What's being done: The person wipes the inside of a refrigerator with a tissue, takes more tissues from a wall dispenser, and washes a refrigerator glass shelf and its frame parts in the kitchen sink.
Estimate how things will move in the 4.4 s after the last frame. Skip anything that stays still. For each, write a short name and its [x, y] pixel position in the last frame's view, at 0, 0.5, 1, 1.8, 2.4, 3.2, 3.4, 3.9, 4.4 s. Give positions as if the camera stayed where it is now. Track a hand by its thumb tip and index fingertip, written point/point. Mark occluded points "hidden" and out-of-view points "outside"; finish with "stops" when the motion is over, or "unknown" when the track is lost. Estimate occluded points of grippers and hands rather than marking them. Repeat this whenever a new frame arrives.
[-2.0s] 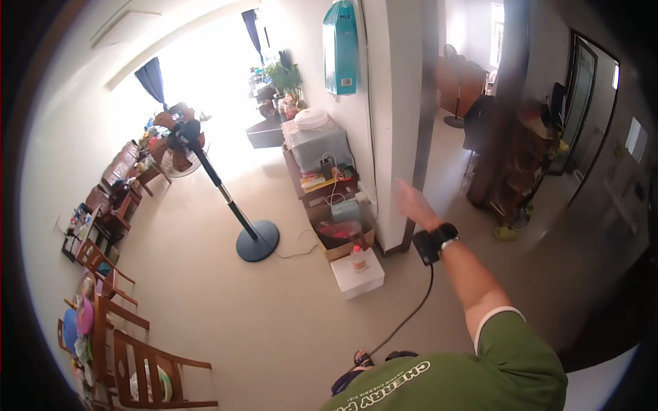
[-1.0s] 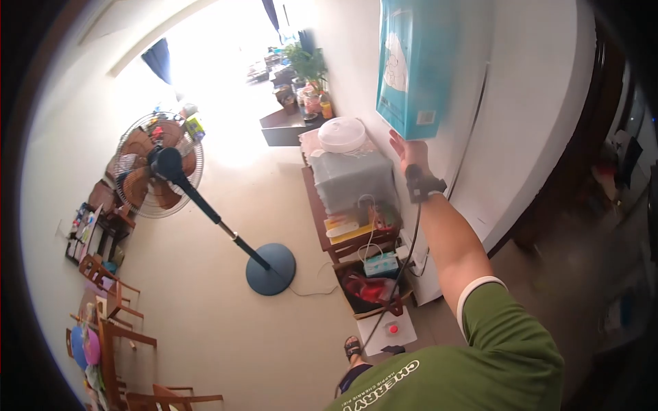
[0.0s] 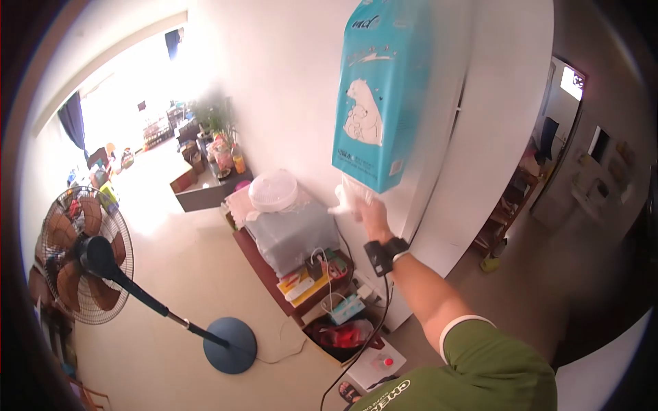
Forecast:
white paper tissues: [333, 300] [303, 371] [351, 406] outside outside hidden hidden hidden hidden

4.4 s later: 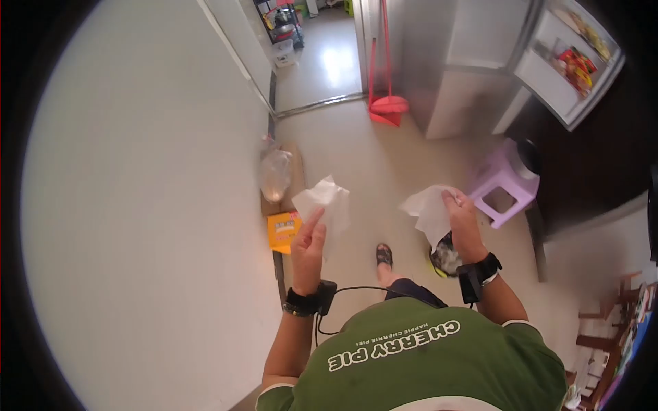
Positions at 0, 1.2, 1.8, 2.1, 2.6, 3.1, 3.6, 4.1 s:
white paper tissues: [430, 211] [324, 21] [345, 9] outside outside outside outside outside
left hand: [322, 226]/[322, 211] [332, 29]/[338, 21] [296, 4]/[297, 0] outside outside outside outside outside
right hand: [445, 194]/[436, 192] [335, 23]/[332, 25] [349, 6]/[349, 7] outside outside outside outside outside

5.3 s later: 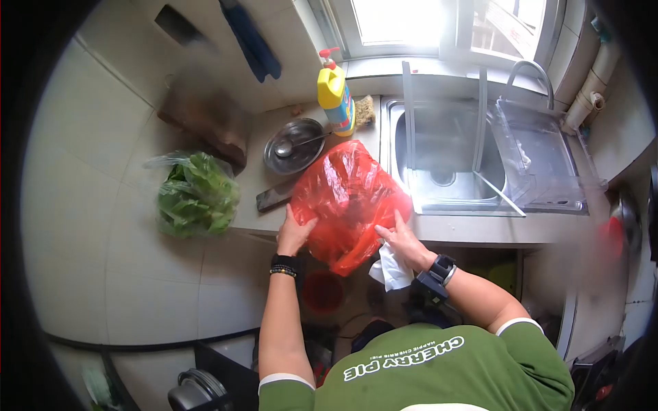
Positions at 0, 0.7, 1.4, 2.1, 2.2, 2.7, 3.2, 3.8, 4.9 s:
white paper tissues: [392, 268] [377, 268] [401, 210] [392, 205] [389, 204] [399, 221] [400, 233] [383, 231] [381, 228]
red plastic bag: [347, 206] [337, 205] [334, 196] [324, 192] [318, 192] [298, 189] [313, 194] [306, 198] [317, 201]
small clear pinkish bag of meat: hidden hidden [257, 209] [257, 209] [257, 209] [257, 209] [257, 209] [279, 215] [290, 223]
left hand: [314, 218]/[287, 201] [294, 197]/[299, 195] [298, 187]/[295, 179] [269, 196]/[264, 181] [262, 194]/[261, 180] [218, 167]/[219, 151] [242, 175]/[242, 158] [289, 229]/[278, 206] [285, 208]/[283, 199]
right hand: [375, 227]/[395, 211] [369, 247]/[365, 215] [401, 165]/[393, 161] [397, 153]/[384, 134] [396, 153]/[382, 135] [403, 168]/[392, 149] [404, 192]/[390, 173] [387, 188]/[369, 172] [381, 181]/[364, 166]

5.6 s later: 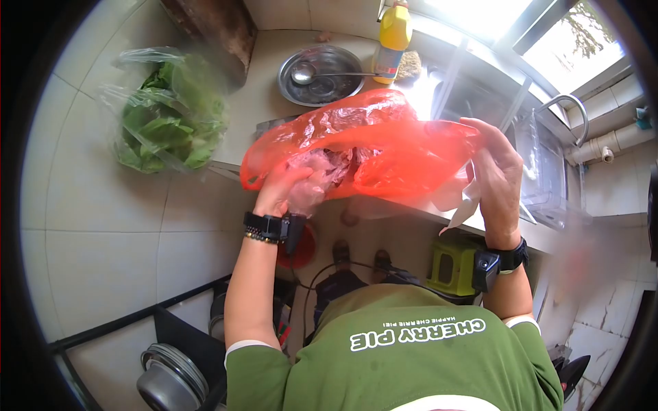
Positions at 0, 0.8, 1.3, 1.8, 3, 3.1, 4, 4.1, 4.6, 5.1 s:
white paper tissues: [463, 203] [470, 204] [468, 224] [400, 227] [547, 281] [554, 280] [559, 262] [555, 260] [556, 269] [549, 291]
red plastic bag: [368, 147] [379, 146] [384, 144] [382, 135] stops
small clear pinkish bag of meat: [321, 173] [313, 186] hidden hidden hidden hidden hidden hidden hidden hidden
left hand: [310, 170]/[313, 155] [300, 184]/[302, 169] [400, 139]/[409, 125] [305, 208]/[278, 176] [334, 238]/[308, 223] [430, 235]/[414, 210] [495, 180]/[495, 155] [512, 157]/[513, 129] [491, 57]/[473, 38] [459, 54]/[449, 36]
right hand: [478, 148]/[464, 125] [493, 144]/[484, 121] [482, 166]/[477, 147] [385, 172]/[372, 150] [566, 260]/[562, 255] [571, 262]/[568, 254] [565, 244]/[563, 236] [560, 241]/[558, 232] [564, 255]/[562, 247] [557, 278]/[557, 271]

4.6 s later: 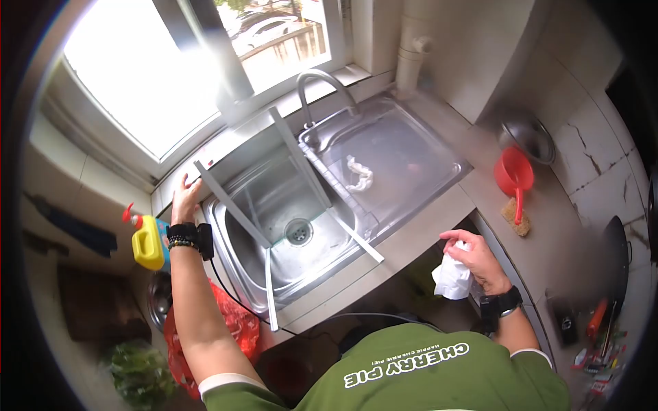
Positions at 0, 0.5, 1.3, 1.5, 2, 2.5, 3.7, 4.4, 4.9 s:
white paper tissues: [452, 275] [474, 288] [466, 276] [465, 274] [470, 228] [422, 164] [414, 171] [410, 266] [482, 328]
glass shelf with white edge trim: [267, 183] [267, 181] [265, 175] [268, 178] [267, 178] [258, 180] [264, 181] [251, 216] [352, 297]
left hand: [200, 178]/[185, 173] [208, 176]/[193, 167] [206, 164]/[199, 157] [211, 160]/[203, 157] [207, 169]/[208, 170] [196, 176]/[199, 179] [198, 187]/[205, 190] [124, 349]/[129, 313] outside
right hand: [449, 250]/[442, 240] [475, 262]/[472, 250] [467, 252]/[464, 241] [466, 251]/[463, 240] [464, 189]/[458, 195] [390, 121]/[392, 122] [380, 132]/[374, 133] [388, 173]/[344, 220] [487, 235]/[418, 233]

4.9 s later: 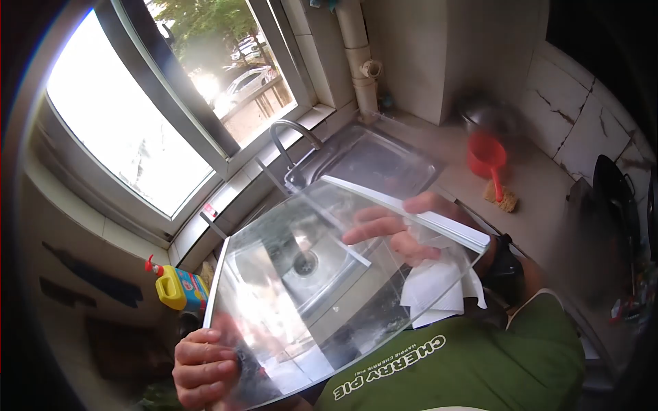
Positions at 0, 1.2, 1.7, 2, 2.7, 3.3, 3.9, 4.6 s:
white paper tissues: [440, 283] [444, 191] [441, 193] [441, 193] [442, 200] [441, 196] [448, 205] [451, 199]
glass shelf with white edge trim: [334, 288] [377, 172] [379, 181] [378, 181] [379, 188] [375, 187] [373, 181] [369, 184]
left hand: outside/[220, 385] [347, 235]/[344, 212] [277, 202]/[276, 197] [287, 182]/[288, 177] [280, 180]/[280, 176] [344, 229]/[337, 225] [350, 227]/[340, 215] [333, 223]/[325, 212]
right hand: [407, 199]/[358, 216] [435, 151]/[413, 155] [434, 155]/[413, 159] [433, 155]/[412, 159] [439, 168]/[415, 167] [434, 163]/[410, 164] [441, 171]/[416, 167] [426, 171]/[416, 173]

